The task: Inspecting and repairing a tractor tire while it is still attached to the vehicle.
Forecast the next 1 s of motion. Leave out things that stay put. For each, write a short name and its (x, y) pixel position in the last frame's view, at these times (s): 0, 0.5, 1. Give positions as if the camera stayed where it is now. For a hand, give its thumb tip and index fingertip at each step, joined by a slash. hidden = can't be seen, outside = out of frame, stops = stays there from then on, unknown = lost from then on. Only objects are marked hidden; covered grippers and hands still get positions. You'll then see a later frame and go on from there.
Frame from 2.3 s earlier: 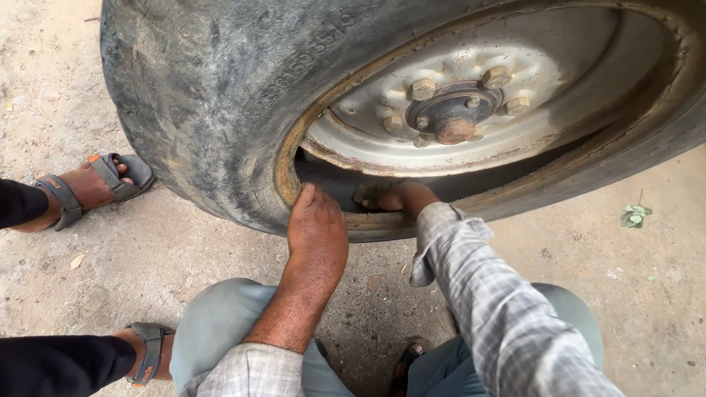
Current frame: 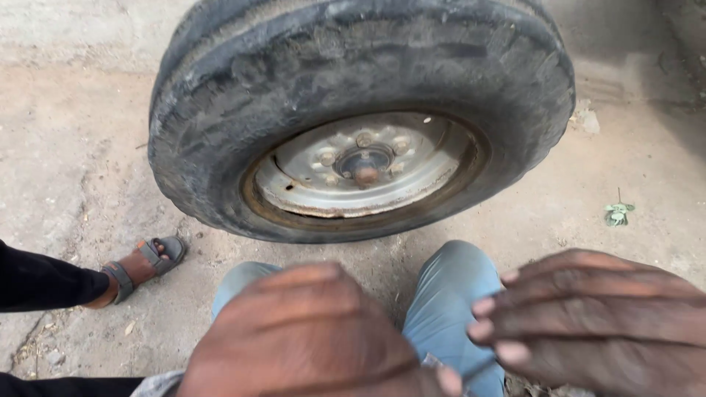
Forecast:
small thin metal nail: (479, 369) (567, 267) (528, 353)
right hand: (521, 392)/(495, 347) (561, 277)/(560, 271) (528, 367)/(529, 363)

